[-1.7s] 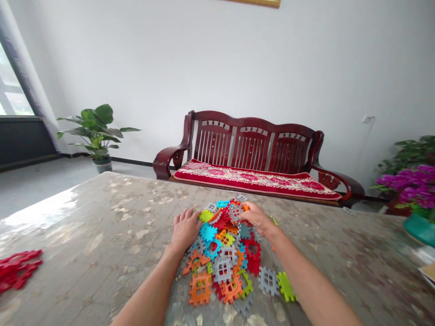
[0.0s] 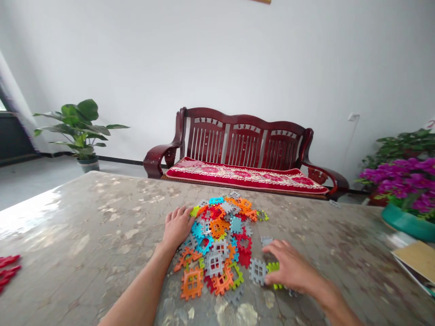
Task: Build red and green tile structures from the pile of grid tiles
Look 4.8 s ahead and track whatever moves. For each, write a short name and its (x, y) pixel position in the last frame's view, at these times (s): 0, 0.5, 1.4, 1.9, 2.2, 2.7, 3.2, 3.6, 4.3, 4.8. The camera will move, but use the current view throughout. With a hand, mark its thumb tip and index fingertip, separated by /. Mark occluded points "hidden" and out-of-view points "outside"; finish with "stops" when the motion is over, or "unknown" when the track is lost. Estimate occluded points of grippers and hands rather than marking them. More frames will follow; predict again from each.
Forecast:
pile of multicolored grid tiles: (217, 243) (217, 243) (217, 243) (217, 243) (217, 243) (217, 243) (220, 239) (224, 242) (224, 232) (226, 228)
gray window tile: (258, 271) (260, 253) (274, 243) (290, 286) (291, 288) (280, 268) (251, 223) (263, 234) stops
lime green solid tile: (274, 273) (274, 273) (274, 273) (274, 273) (279, 281) (269, 259) (247, 211) (251, 215) stops
left hand: (193, 216)/(193, 209) (193, 217)/(193, 209) (193, 217)/(193, 209) (189, 211)/(190, 207) (195, 224)/(195, 212) (193, 293)/(196, 242) (194, 292)/(196, 240) (208, 296)/(203, 241) (232, 299)/(224, 245) (236, 260)/(237, 221)
right hand: (269, 281)/(262, 254) (265, 262)/(260, 246) (274, 246)/(269, 236) (292, 287)/(278, 266) (292, 289)/(277, 262) (276, 264)/(269, 249) (251, 217)/(254, 213) (243, 248)/(245, 247) (225, 241)/(227, 236) (238, 219)/(234, 221)

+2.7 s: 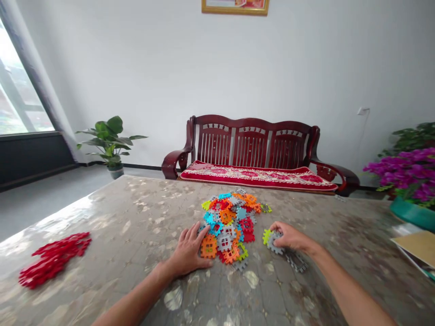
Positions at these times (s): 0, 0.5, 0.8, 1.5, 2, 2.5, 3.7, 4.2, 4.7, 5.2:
pile of multicolored grid tiles: (228, 226) (228, 225) (232, 227) (232, 219) (233, 215) (230, 218) (231, 216) (231, 215) (231, 210) (232, 215)
gray window tile: (276, 243) (253, 210) (262, 217) stops
lime green solid tile: (268, 237) (251, 203) (255, 207) stops
dark gray frame tile: (296, 262) (296, 262) (296, 262) (296, 262) (296, 262) hidden (254, 248) (245, 246) hidden hidden
left hand: (209, 265)/(209, 228) (209, 265)/(209, 226) (220, 268)/(215, 227) (240, 270)/(232, 230) (242, 242)/(242, 210) (227, 211)/(229, 195) (234, 248)/(237, 241) (237, 248)/(237, 247) (239, 226)/(239, 227) (222, 221)/(228, 214)
right hand: (277, 245)/(271, 234) (255, 208)/(258, 205) (248, 233)/(250, 233) (233, 226)/(235, 224) (242, 208)/(239, 210) (236, 192)/(238, 190) (253, 253)/(249, 236) (247, 249)/(242, 238) (254, 228)/(252, 214) (254, 235)/(251, 228)

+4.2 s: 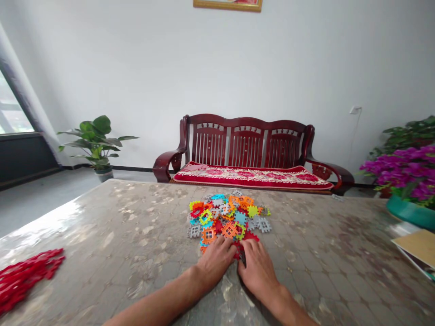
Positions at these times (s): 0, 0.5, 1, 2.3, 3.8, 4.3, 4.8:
bunch of red tiles: (24, 276) (24, 276) (24, 276) (114, 235) (211, 198) (222, 207) (222, 207)
left hand: (234, 257)/(233, 256) (236, 233)/(236, 234) (217, 228)/(223, 220) (122, 235)/(116, 228) (212, 193)/(212, 192) (190, 197)/(190, 192) (194, 208)/(192, 205)
right hand: (245, 258)/(239, 246) (251, 234)/(250, 219) (251, 241)/(248, 234) (254, 240)/(251, 234) (271, 216)/(271, 217) stops

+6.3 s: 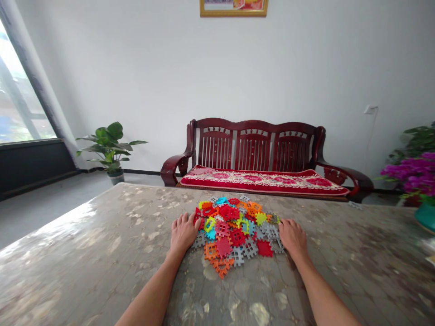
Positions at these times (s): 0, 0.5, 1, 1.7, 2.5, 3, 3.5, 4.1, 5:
left hand: (199, 220)/(196, 213) (199, 221)/(197, 215) (199, 222)/(195, 218) (200, 225)/(198, 221) (191, 211)/(189, 215) (195, 208)/(193, 213) unknown

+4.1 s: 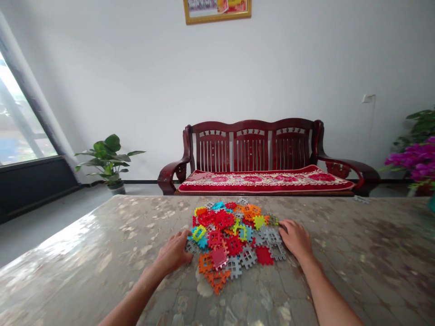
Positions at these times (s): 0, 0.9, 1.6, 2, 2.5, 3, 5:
left hand: (187, 256)/(192, 238) (198, 210)/(196, 206) (214, 271)/(223, 249) (208, 257)/(217, 248) (204, 231)/(206, 230) (207, 209)/(207, 202) (208, 267)/(218, 258)

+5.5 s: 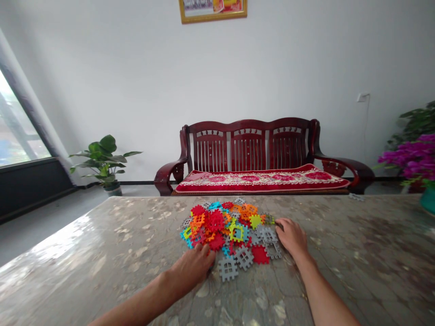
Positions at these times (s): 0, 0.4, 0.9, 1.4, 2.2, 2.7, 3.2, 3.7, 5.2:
left hand: (206, 265)/(213, 260) (206, 263)/(221, 256) (207, 264)/(215, 258) (204, 279)/(216, 260) (208, 229)/(211, 220) (237, 278)/(239, 248) (243, 268)/(247, 252) (238, 245)/(241, 241) (196, 225)/(193, 218)

